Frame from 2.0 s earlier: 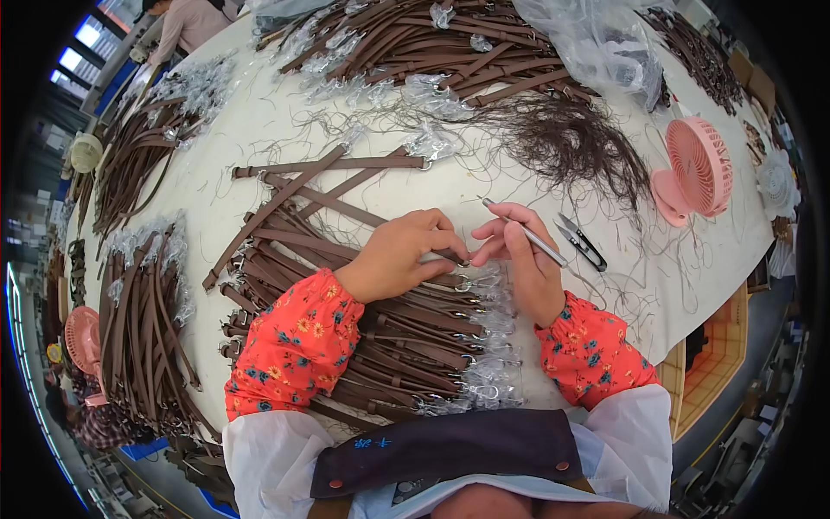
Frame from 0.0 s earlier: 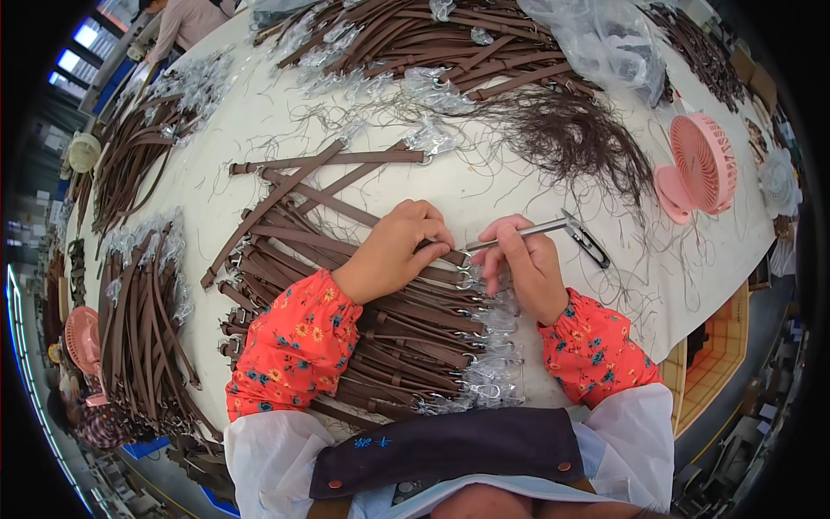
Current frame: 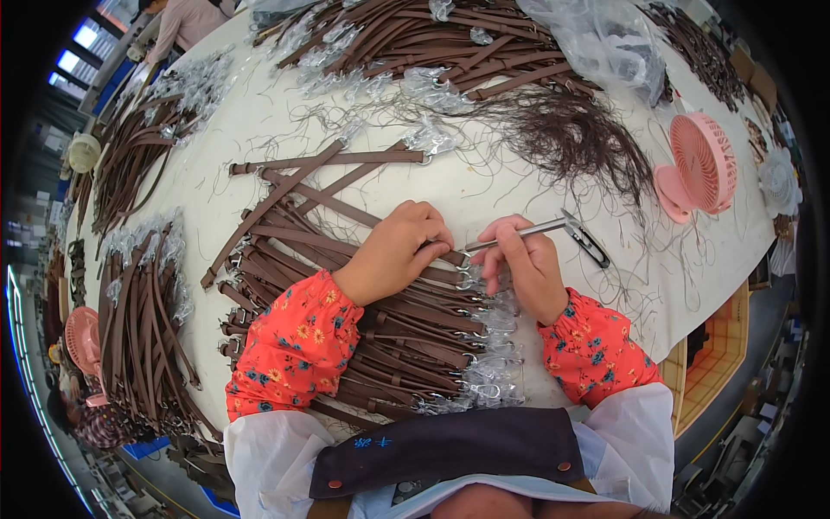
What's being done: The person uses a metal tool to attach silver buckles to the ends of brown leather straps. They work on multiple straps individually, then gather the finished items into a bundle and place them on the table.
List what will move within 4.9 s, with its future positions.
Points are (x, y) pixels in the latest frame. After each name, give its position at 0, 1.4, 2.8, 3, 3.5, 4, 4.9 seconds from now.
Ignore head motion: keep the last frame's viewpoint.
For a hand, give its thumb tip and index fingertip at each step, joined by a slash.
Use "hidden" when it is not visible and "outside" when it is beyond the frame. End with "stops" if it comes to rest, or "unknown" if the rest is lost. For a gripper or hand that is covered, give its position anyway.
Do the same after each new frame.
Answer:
silver pen-shaped metal tool: (519, 234) (514, 237) (526, 229) (542, 218) (535, 221) (540, 217) (521, 233)
brown leather strap with silver clasp: (355, 213) (355, 216) (356, 213) (354, 213) (355, 213) (354, 216) (350, 234)
left hand: (439, 246)/(444, 240) (443, 252)/(440, 247) (443, 257)/(450, 240) (448, 274)/(458, 262) (437, 252)/(445, 239) (447, 275)/(453, 250) (439, 243)/(434, 244)
right hand: (504, 226)/(482, 243) (499, 230)/(477, 248) (521, 219)/(495, 226) (542, 207)/(510, 208) (532, 209)/(500, 217) (542, 206)/(510, 206) (511, 224)/(488, 241)

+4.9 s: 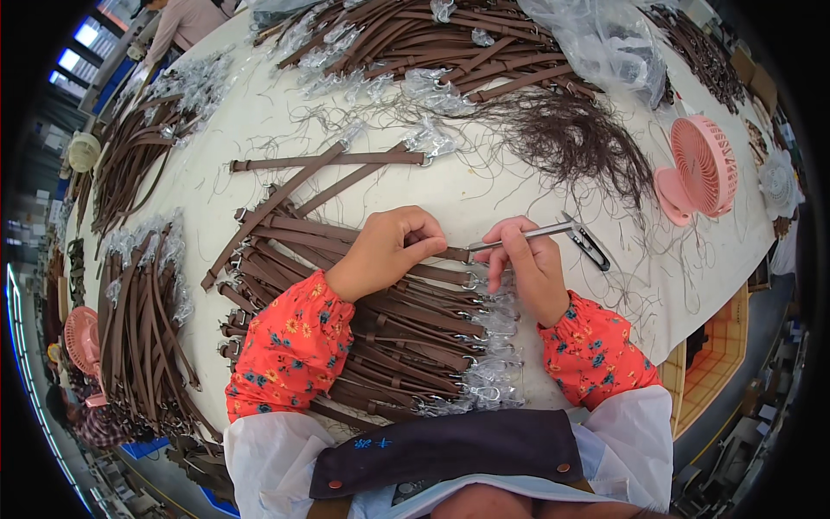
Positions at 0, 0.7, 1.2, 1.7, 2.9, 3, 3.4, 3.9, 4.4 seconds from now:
silver pen-shaped metal tool: (521, 236) (518, 236) (518, 236) (520, 234) (514, 238) (513, 238) (505, 252) (518, 249) (512, 239)
brown leather strap with silver clasp: (350, 236) (352, 237) (352, 237) (353, 238) (353, 238) (353, 239) (354, 276) (361, 253) (361, 253)
brown leather strap with silver clasp: (331, 160) (331, 160) (331, 160) (331, 160) (331, 160) (331, 160) (331, 160) (337, 190) (364, 217)
left hand: (439, 245)/(434, 247) (441, 267)/(438, 263) (442, 267)/(438, 264) (441, 265)/(447, 250) (441, 260)/(437, 255) (440, 259)/(436, 254) (423, 298)/(424, 292) (385, 200)/(388, 186) (425, 234)/(431, 220)
right hand: (511, 227)/(488, 243) (506, 228)/(482, 249) (506, 229)/(482, 248) (511, 223)/(487, 242) (502, 232)/(481, 253) (502, 231)/(482, 253) (486, 249)/(468, 245) (499, 247)/(480, 236) (497, 233)/(482, 226)

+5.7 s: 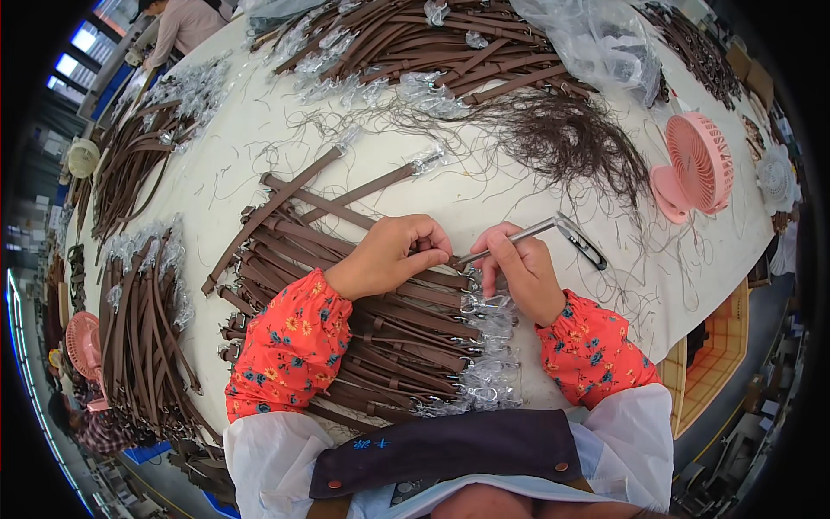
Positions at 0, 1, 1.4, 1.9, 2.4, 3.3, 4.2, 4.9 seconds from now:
right hand: (495, 235)/(477, 262) (505, 226)/(484, 252) (498, 230)/(477, 260) (498, 231)/(478, 262) (510, 224)/(486, 239) (496, 232)/(478, 251) (494, 234)/(474, 253) (504, 224)/(481, 245)

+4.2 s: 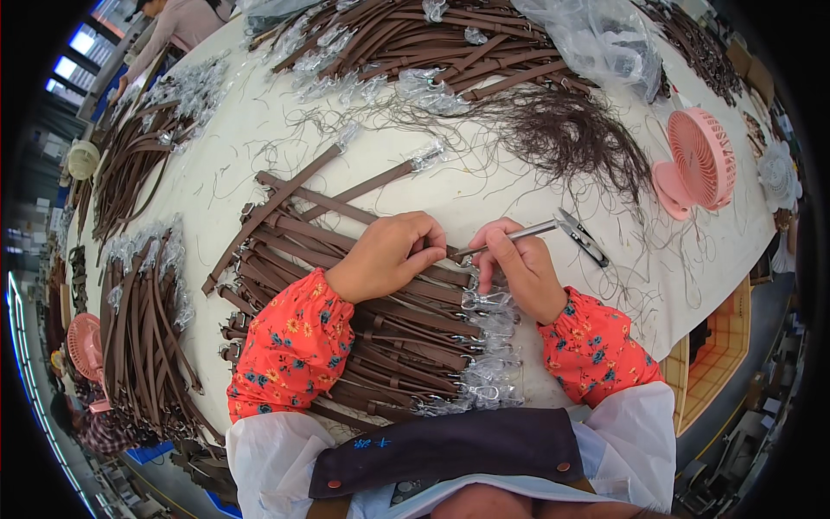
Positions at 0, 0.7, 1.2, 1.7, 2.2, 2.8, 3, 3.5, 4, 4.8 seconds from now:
silver pen-shaped metal tool: (508, 237) (515, 231) (511, 234) (505, 251) (509, 246) (523, 233) (530, 226) (511, 245) stops
brown leather strap with silver clasp: (358, 214) (360, 214) (361, 214) (354, 252) hidden hidden hidden hidden hidden hidden
brown leather strap with silver clasp: (358, 191) (358, 191) (358, 191) (358, 191) (357, 233) (364, 249) (359, 248) stops
left hand: (440, 255)/(434, 249) (439, 250)/(440, 240) (439, 254)/(435, 250) (418, 257)/(416, 257) (422, 242)/(427, 227) (454, 267)/(455, 250) (450, 260)/(451, 253) (436, 252)/(431, 252) (437, 254)/(434, 252) (436, 256)/(438, 245)
right hand: (495, 231)/(475, 250) (505, 220)/(481, 242) (501, 224)/(480, 243) (481, 244)/(472, 244) (489, 240)/(481, 228) (507, 224)/(496, 205) (519, 221)/(499, 204) (495, 239)/(478, 256) (485, 243)/(470, 261) (492, 237)/(473, 252)

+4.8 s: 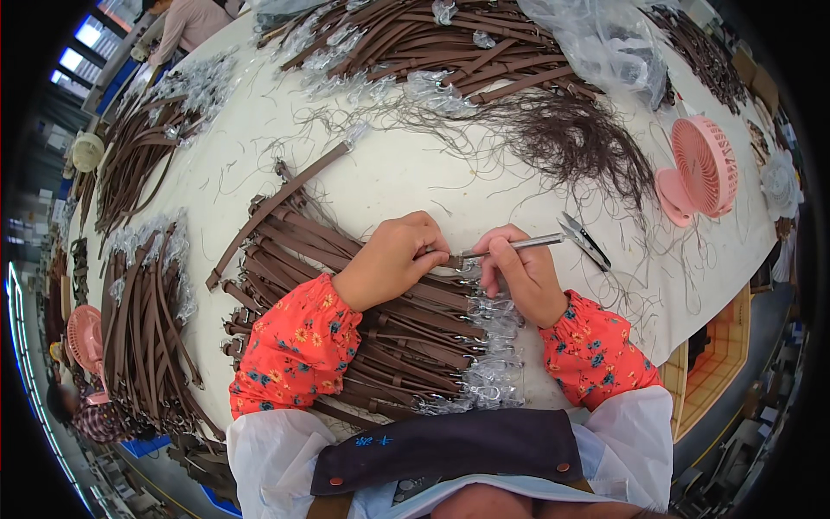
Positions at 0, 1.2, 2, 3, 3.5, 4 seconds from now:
right hand: (496, 239)/(478, 254) (508, 233)/(485, 237) (506, 240)/(484, 239) (497, 239)/(477, 253) (495, 239)/(476, 254) (503, 234)/(481, 248)

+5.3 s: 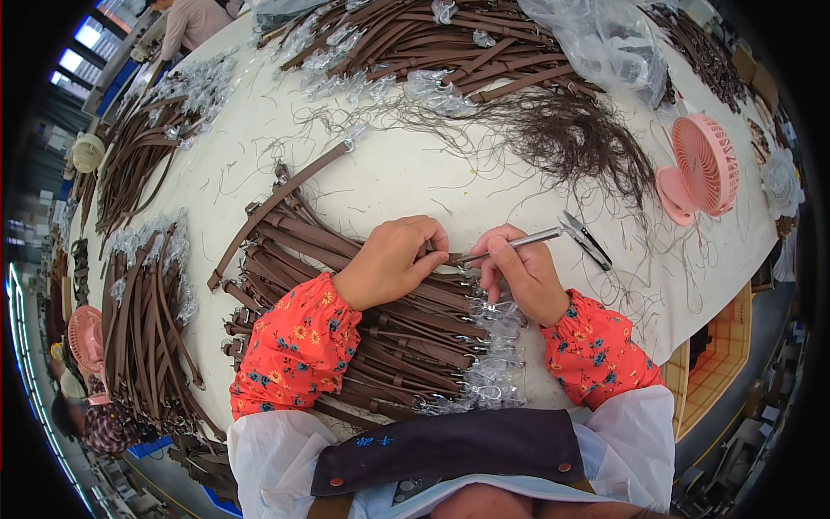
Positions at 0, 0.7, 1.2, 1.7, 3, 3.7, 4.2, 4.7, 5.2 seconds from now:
silver pen-shaped metal tool: hidden (513, 242) (513, 242) (513, 242) (517, 242) (530, 220) (526, 231) stops
brown leather strap with silver clasp: (271, 202) (271, 202) (271, 202) (271, 202) (359, 238) stops
left hand: (441, 257)/(437, 250) (438, 235)/(437, 224) (438, 236)/(438, 227) unknown

